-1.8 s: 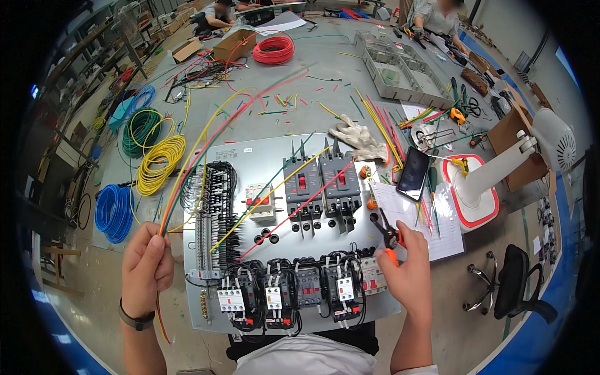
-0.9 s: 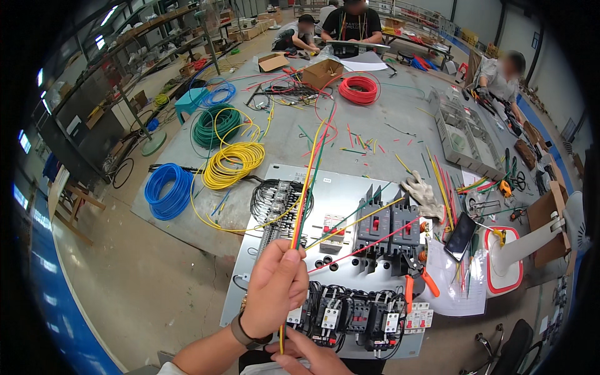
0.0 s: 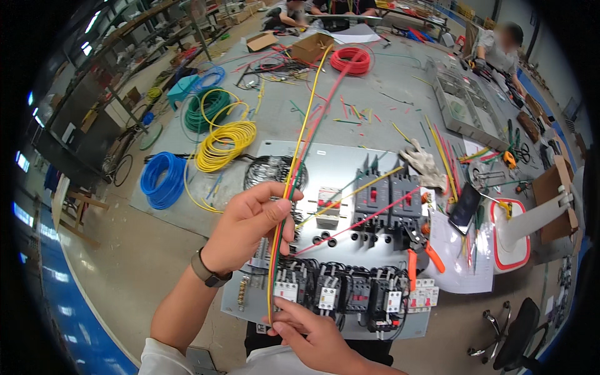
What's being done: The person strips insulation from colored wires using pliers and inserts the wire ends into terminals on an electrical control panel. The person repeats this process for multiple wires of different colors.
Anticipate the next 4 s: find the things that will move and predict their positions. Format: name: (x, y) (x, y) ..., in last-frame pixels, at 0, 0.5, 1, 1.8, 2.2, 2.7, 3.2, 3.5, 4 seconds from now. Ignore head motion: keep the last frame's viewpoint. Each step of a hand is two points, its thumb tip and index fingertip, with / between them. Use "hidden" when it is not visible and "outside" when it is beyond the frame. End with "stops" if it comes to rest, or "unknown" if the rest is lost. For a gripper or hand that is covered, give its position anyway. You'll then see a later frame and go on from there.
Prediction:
long yellow wire piece: (286, 192) (266, 211) (277, 195) (371, 255) (424, 277) (410, 277) (409, 280) (413, 276) (416, 280)
pair of long red and green wires: (292, 192) (277, 211) (282, 205) (283, 198) stops
left hand: (285, 201)/(299, 198) (260, 223)/(268, 230) (244, 215)/(251, 218) (272, 324)/(278, 322) (317, 357)/(307, 357) (339, 347)/(313, 351) outside outside outside
right hand: (279, 328)/(274, 299) (343, 282)/(337, 263) (330, 209)/(328, 194) (391, 236)/(379, 235) (460, 243)/(453, 233) (371, 312)/(380, 296) (451, 236)/(457, 224) (480, 195)/(481, 185) (507, 159)/(506, 157)

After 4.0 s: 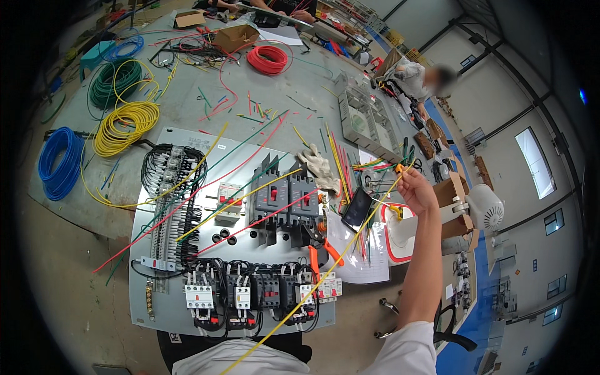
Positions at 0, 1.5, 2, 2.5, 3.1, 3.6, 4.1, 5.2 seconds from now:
long yellow wire piece: (328, 272) (260, 263) (252, 270) (271, 283) (320, 211) (306, 204) (327, 201) (324, 197)
left hand: outside (184, 359)/(162, 363) (198, 349)/(178, 356) (197, 359)/(174, 363) (204, 347)/(188, 351) (206, 345)/(191, 349) (205, 343)/(188, 347) (201, 338)/(184, 344)
right hand: (404, 171)/(403, 169) (349, 192)/(343, 180) (258, 288)/(235, 285) (277, 301)/(250, 297) (330, 212)/(323, 209) (305, 214)/(299, 211) (308, 214)/(303, 213) (279, 222)/(287, 221)

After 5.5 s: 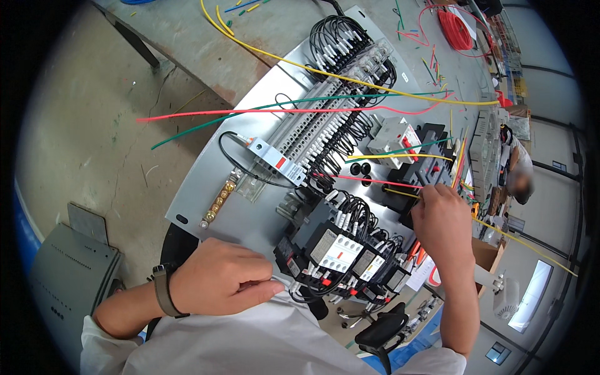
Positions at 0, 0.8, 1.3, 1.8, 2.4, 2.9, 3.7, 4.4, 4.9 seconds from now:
long yellow wire piece: (473, 218) (485, 219) (483, 221) (465, 215) (416, 192) (400, 192) (410, 196) (419, 206) (429, 266)
left hand: (276, 290)/(245, 286) (274, 290)/(242, 285) (275, 289)/(243, 285) (393, 212)/(397, 202) (345, 197)/(344, 192) (319, 193)/(322, 190) (314, 191)/(317, 187) (312, 194)/(312, 191) (399, 270)/(421, 259)
right hand: (423, 206)/(428, 205) (435, 199)/(440, 202) (434, 204)/(439, 206) (446, 216)/(451, 215) (402, 202)/(408, 195) (411, 199)/(415, 194) (405, 210)/(411, 195) (415, 214)/(424, 209) (416, 278)/(432, 274)

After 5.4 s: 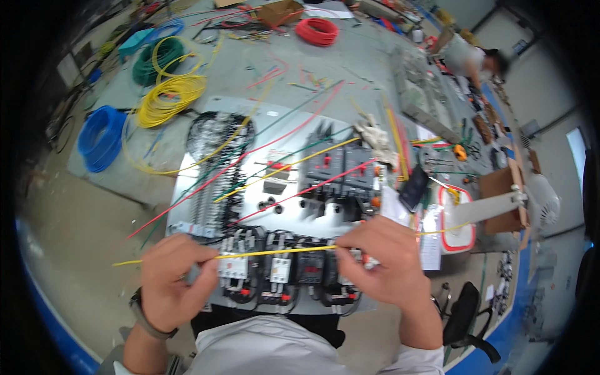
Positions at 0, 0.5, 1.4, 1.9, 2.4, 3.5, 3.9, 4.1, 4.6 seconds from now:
orange-handled wire stripping pliers: (389, 259) (389, 259) (389, 259) (370, 218) (389, 205) (301, 248) (305, 252) (308, 253) (320, 256)
long yellow wire piece: (309, 248) (300, 251) (326, 226) (279, 137) (204, 140) (338, 229) (329, 238) (330, 239) (335, 245)
left hand: (213, 264)/(212, 258) (256, 261)/(256, 250) (259, 242)/(259, 241) (223, 167)/(229, 176) (229, 113)/(232, 123) (298, 250)/(304, 241) (304, 253)/(309, 246) (308, 252)/(310, 246) (319, 262)/(314, 260)
right hand: (344, 250)/(346, 245) (337, 253)/(340, 250) (407, 247)/(412, 238) (362, 235)/(380, 208) (389, 226)/(391, 205) (327, 270)/(334, 216) (325, 271)/(331, 219) (323, 262)/(333, 222) (313, 273)/(325, 236)

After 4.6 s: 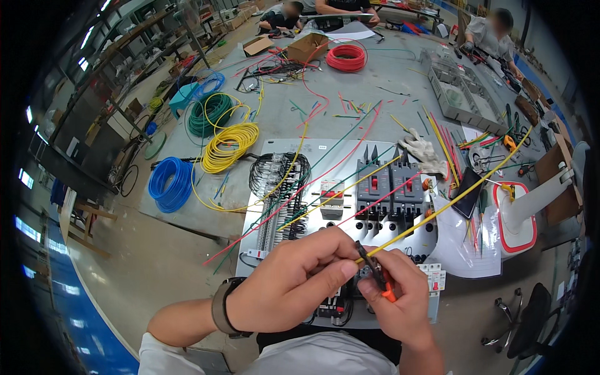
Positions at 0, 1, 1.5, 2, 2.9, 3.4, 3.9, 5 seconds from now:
orange-handled wire stripping pliers: (377, 272) (391, 269) (389, 269) (394, 273) (421, 279) (435, 279) (441, 280) (514, 249)
long yellow wire piece: (366, 256) (369, 260) (370, 254) (367, 258) (394, 271) (384, 280) (385, 283) (389, 280)
left hand: (350, 270)/(349, 269) (353, 270)/(360, 269) (348, 270)/(351, 266) (345, 270)/(358, 262) (342, 291)/(338, 293) (349, 298)/(351, 295) (352, 299)/(354, 296) (277, 302)/(272, 305)
right hand: (359, 284)/(366, 251) (369, 278)/(379, 246) (367, 280)/(370, 248) (376, 281)/(381, 248) (393, 272)/(394, 259) (415, 269)/(420, 260) (425, 272)/(430, 260) (524, 233)/(520, 224)

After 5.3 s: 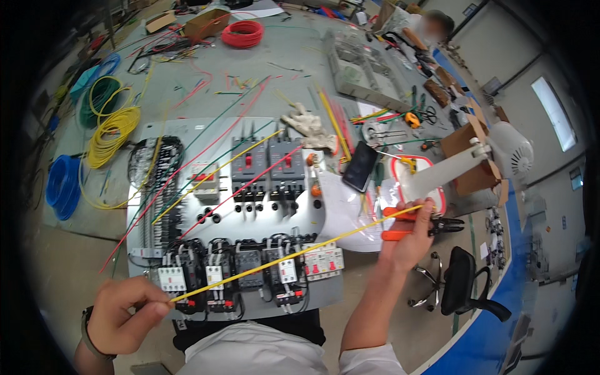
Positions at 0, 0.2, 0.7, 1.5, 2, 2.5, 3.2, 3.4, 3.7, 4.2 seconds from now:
orange-handled wire stripping pliers: (422, 225) (414, 223) (407, 223) (289, 282) (297, 290) (306, 287) (305, 284) (319, 267) (350, 218) (322, 219)
long yellow wire piece: (262, 267) (245, 287) (248, 280) (232, 286) (237, 298) (244, 296) (243, 294) (243, 292) (241, 278) (214, 221)
left hand: (162, 306)/(163, 308) (182, 307)/(190, 303) (166, 253)/(204, 304) (215, 300)/(224, 290) (219, 313)/(222, 307) (221, 313)/(224, 307) (215, 314)/(219, 308) (207, 315)/(210, 298) (167, 319)/(173, 320) (149, 303)/(156, 306)
right hand: (430, 208)/(426, 198) (432, 211)/(425, 199) (420, 205)/(414, 190) (260, 282)/(272, 264) (267, 290)/(284, 270) (274, 285)/(292, 267) (268, 284)/(281, 266) (291, 268)/(300, 248) (330, 216)/(327, 195) (310, 224)/(324, 201)

